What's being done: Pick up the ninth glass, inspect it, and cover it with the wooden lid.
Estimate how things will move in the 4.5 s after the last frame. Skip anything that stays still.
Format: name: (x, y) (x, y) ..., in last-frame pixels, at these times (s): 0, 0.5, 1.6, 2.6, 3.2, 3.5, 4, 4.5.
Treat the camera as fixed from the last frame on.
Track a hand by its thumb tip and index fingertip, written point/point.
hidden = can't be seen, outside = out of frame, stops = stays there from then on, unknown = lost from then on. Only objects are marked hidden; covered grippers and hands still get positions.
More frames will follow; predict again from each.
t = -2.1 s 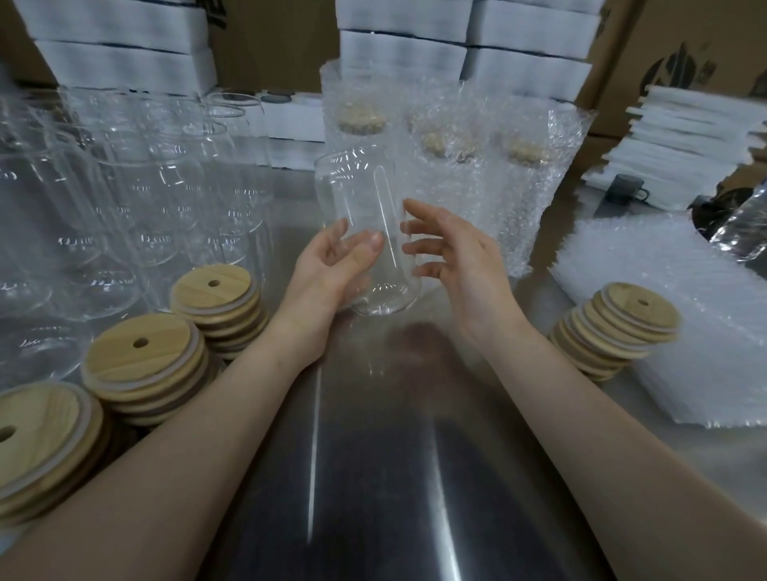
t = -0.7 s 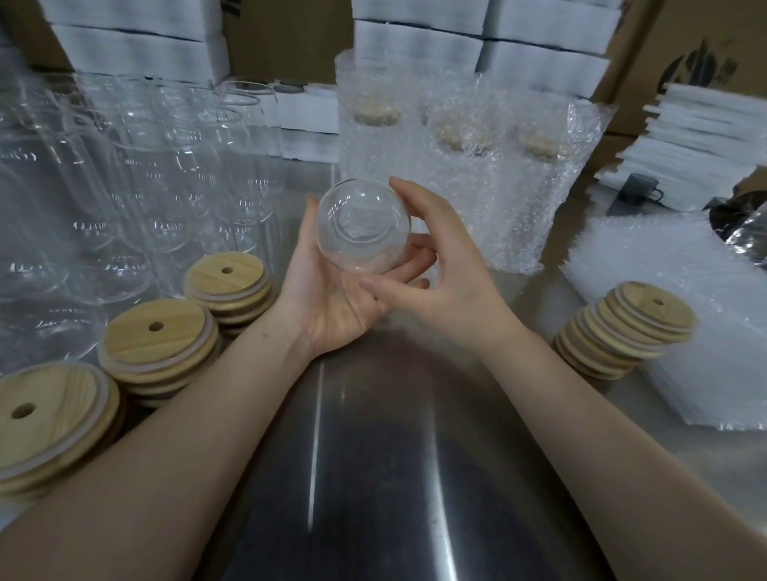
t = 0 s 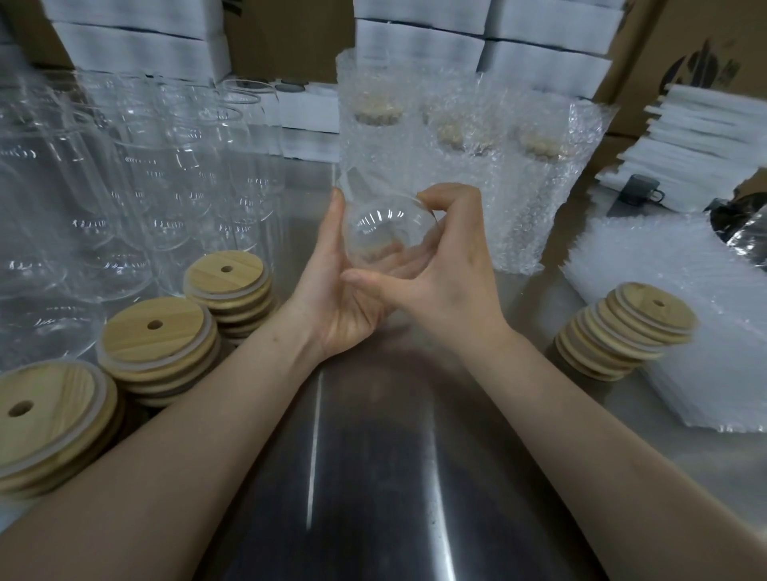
clear drinking glass: (383, 228) (387, 237) (393, 234) (411, 211) (412, 225) (412, 243) (400, 225) (398, 226)
left hand: (345, 187)/(425, 228) (350, 191)/(427, 228) (351, 192)/(442, 220) (442, 269)/(384, 199) (423, 280)/(374, 195) (412, 284)/(388, 202) (400, 274)/(370, 198) (410, 283)/(377, 196)
right hand: (344, 275)/(416, 199) (410, 197)/(428, 214) (384, 227)/(429, 202) (476, 181)/(427, 164) (451, 189)/(434, 193) (446, 193)/(451, 214) (394, 257)/(413, 189) (450, 206)/(427, 178)

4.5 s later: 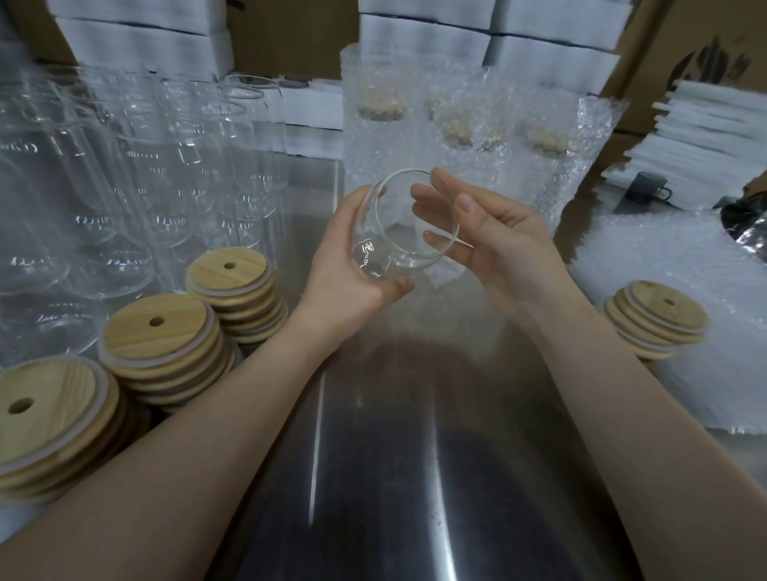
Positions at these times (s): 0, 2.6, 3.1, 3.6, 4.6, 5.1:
clear drinking glass: (403, 223) hidden hidden (359, 213) stops
round wooden lid with hole: (229, 270) (419, 219) (445, 222) (443, 242) (444, 223) (438, 232)
right hand: (456, 202)/(433, 174) (444, 203)/(418, 209) (415, 226)/(455, 190) (422, 212)/(440, 209) (406, 228)/(449, 197) (469, 211)/(431, 213)

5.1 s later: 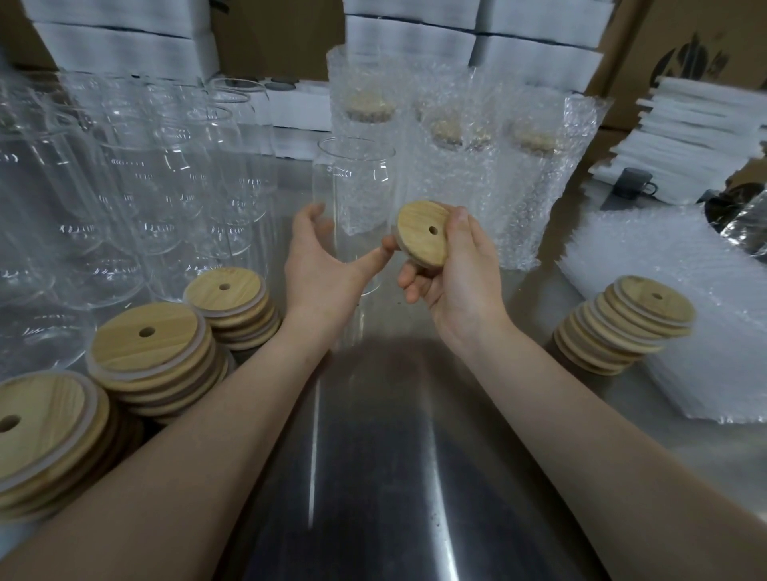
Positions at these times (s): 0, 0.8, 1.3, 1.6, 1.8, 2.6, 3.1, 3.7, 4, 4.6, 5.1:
clear drinking glass: (354, 217) (356, 215) (355, 217) (356, 216) (356, 216) (356, 216) (357, 217) (358, 218) (359, 217) (400, 220) (399, 221)
round wooden lid with hole: (429, 232) (434, 211) (444, 226) (446, 225) (443, 223) (433, 224) (439, 236) (441, 223) (453, 201) (463, 184) (449, 187)
left hand: (383, 245)/(327, 209) (385, 245)/(326, 204) (387, 251)/(327, 207) (392, 246)/(325, 201) (391, 246)/(324, 203) (392, 245)/(325, 203) (393, 246)/(327, 204) (393, 249)/(322, 198) (396, 254)/(326, 196) (382, 272)/(354, 181) (381, 275)/(357, 180)
right hand: (459, 211)/(422, 214) (408, 221)/(429, 189) (481, 188)/(416, 217) (469, 179)/(426, 215) (422, 200)/(432, 214) (450, 204)/(435, 189) (427, 203)/(439, 206) (461, 213)/(445, 197) (482, 181)/(471, 156) (458, 190)/(465, 136) (446, 203)/(444, 148)

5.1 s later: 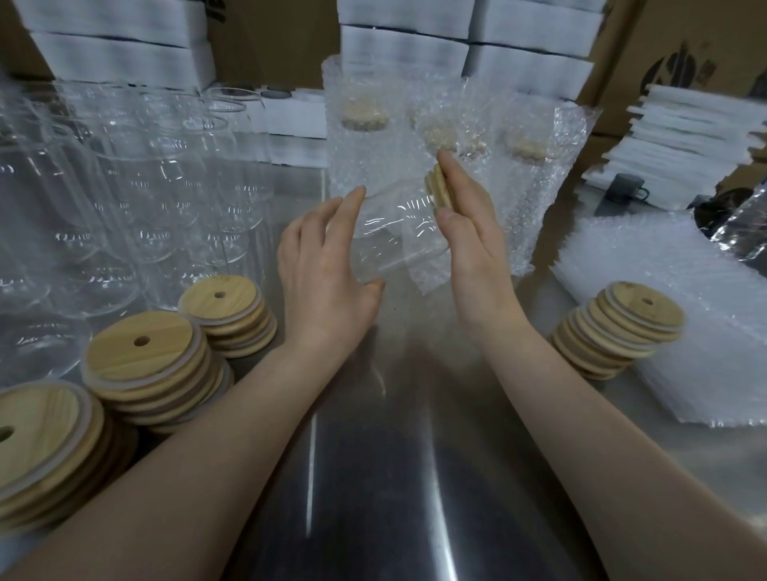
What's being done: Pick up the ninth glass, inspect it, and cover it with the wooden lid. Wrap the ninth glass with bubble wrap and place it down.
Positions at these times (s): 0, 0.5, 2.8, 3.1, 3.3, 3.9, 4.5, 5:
clear drinking glass: (393, 229) (388, 230) (321, 224) stops
round wooden lid with hole: (442, 195) (432, 198) (321, 150) stops
bubble wrap pouch: (678, 298) (678, 298) hidden (685, 284) (629, 265) (450, 282) (427, 299) (416, 276)
left hand: (376, 281)/(352, 188) (371, 281)/(348, 189) (415, 303)/(434, 309) (413, 305)/(435, 308) (421, 298)/(437, 296) (426, 302)/(421, 251) (407, 253)/(402, 276) (428, 274)/(413, 266)

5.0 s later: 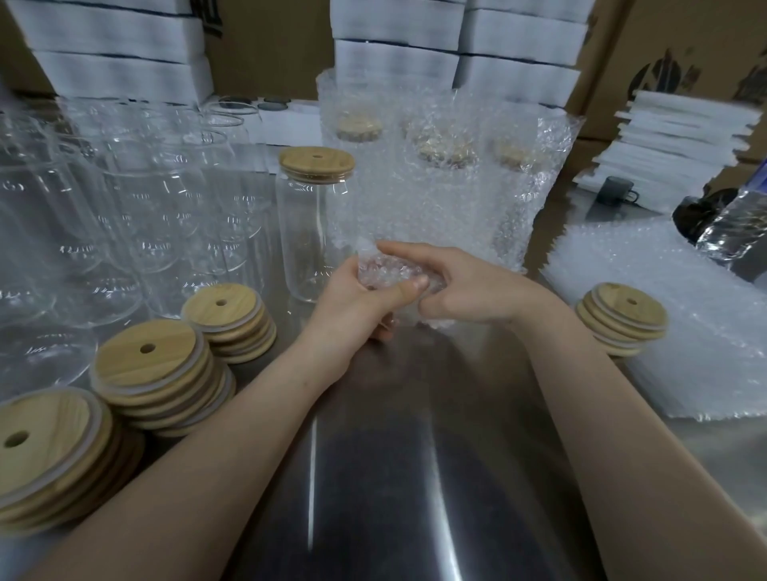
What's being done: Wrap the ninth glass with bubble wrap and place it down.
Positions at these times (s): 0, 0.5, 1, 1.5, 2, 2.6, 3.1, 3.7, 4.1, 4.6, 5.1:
clear drinking glass: (318, 234) (318, 234) (318, 234) (318, 234) (318, 234) (320, 231) (387, 194) (431, 211) (440, 205) (450, 196) (444, 214)
round wooden lid with hole: (318, 162) (318, 162) (318, 162) (318, 162) (318, 162) (321, 159) (472, 117) (492, 116) (503, 123) (518, 125) (493, 130)
bubble wrap pouch: (410, 281) (417, 285) (410, 282) (412, 273) (408, 271) (405, 297) (412, 288) (415, 277) (419, 278) (422, 275) (402, 275)
left hand: (421, 279)/(408, 272) (386, 292)/(394, 287) (382, 287)/(376, 238) (357, 276)/(367, 288) (357, 279)/(357, 314) (386, 263)/(366, 309) (379, 228)/(369, 291) (363, 219)/(356, 284) (362, 241)/(357, 253) (398, 288)/(367, 215) (359, 214)/(367, 217)
right hand: (415, 312)/(377, 245) (431, 257)/(402, 243) (422, 279)/(381, 240) (441, 237)/(412, 238) (456, 220)/(412, 206) (294, 203)/(330, 139) (450, 141)/(452, 132) (458, 153)/(492, 108) (466, 140)/(507, 120) (478, 145)/(530, 118) (452, 153)/(503, 120)

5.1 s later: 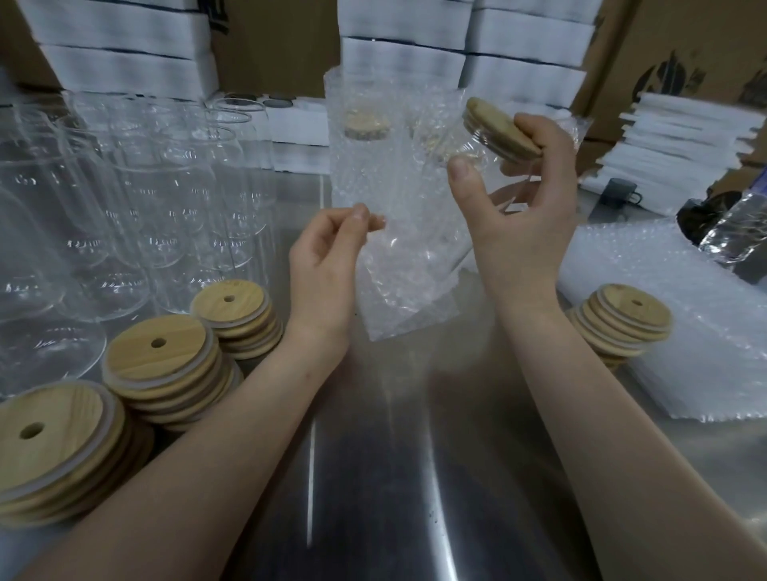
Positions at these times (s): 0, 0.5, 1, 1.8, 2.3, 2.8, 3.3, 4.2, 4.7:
clear drinking glass: (453, 213) (453, 201) (406, 220) (428, 206) (404, 228) (394, 241) (391, 250) (391, 256) (390, 259)
round wooden lid with hole: (503, 131) (528, 131) (430, 156) (465, 126) (423, 154) (404, 170) (399, 180) (398, 187) (398, 191)
bubble wrap pouch: (410, 273) (409, 272) (390, 267) (404, 253) (396, 249) (389, 250) (394, 239) stops
left hand: (368, 213)/(375, 215) (428, 281)/(364, 180) (429, 250)/(351, 174) (433, 270)/(377, 204) (426, 254)/(387, 227) (415, 254)/(378, 211) (397, 260)/(383, 209) (356, 200)/(360, 181) (345, 186)/(336, 165)
right hand: (462, 153)/(513, 120) (488, 133)/(525, 127) (394, 196)/(438, 150) (425, 161)/(499, 99) (388, 188)/(447, 120) (379, 198)/(420, 137) (452, 213)/(434, 174) (459, 177)/(453, 169) (453, 190)/(448, 152)

